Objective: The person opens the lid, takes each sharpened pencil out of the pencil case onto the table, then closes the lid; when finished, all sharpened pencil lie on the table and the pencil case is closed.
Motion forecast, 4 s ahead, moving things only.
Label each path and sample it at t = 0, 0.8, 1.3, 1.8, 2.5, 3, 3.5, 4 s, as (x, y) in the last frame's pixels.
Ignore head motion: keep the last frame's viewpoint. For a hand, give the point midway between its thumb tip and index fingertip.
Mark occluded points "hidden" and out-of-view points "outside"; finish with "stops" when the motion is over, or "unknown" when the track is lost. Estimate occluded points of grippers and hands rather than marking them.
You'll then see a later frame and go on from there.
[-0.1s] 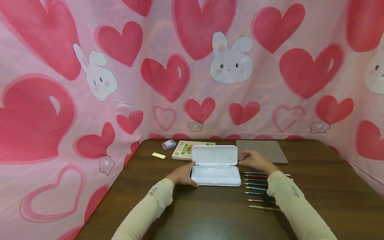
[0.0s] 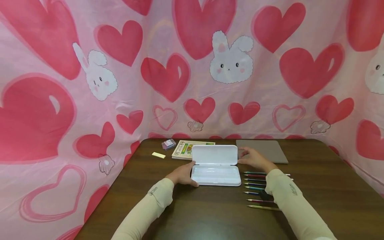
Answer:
right hand: (239, 156) (233, 155) (233, 159) (233, 168) (228, 175) stops

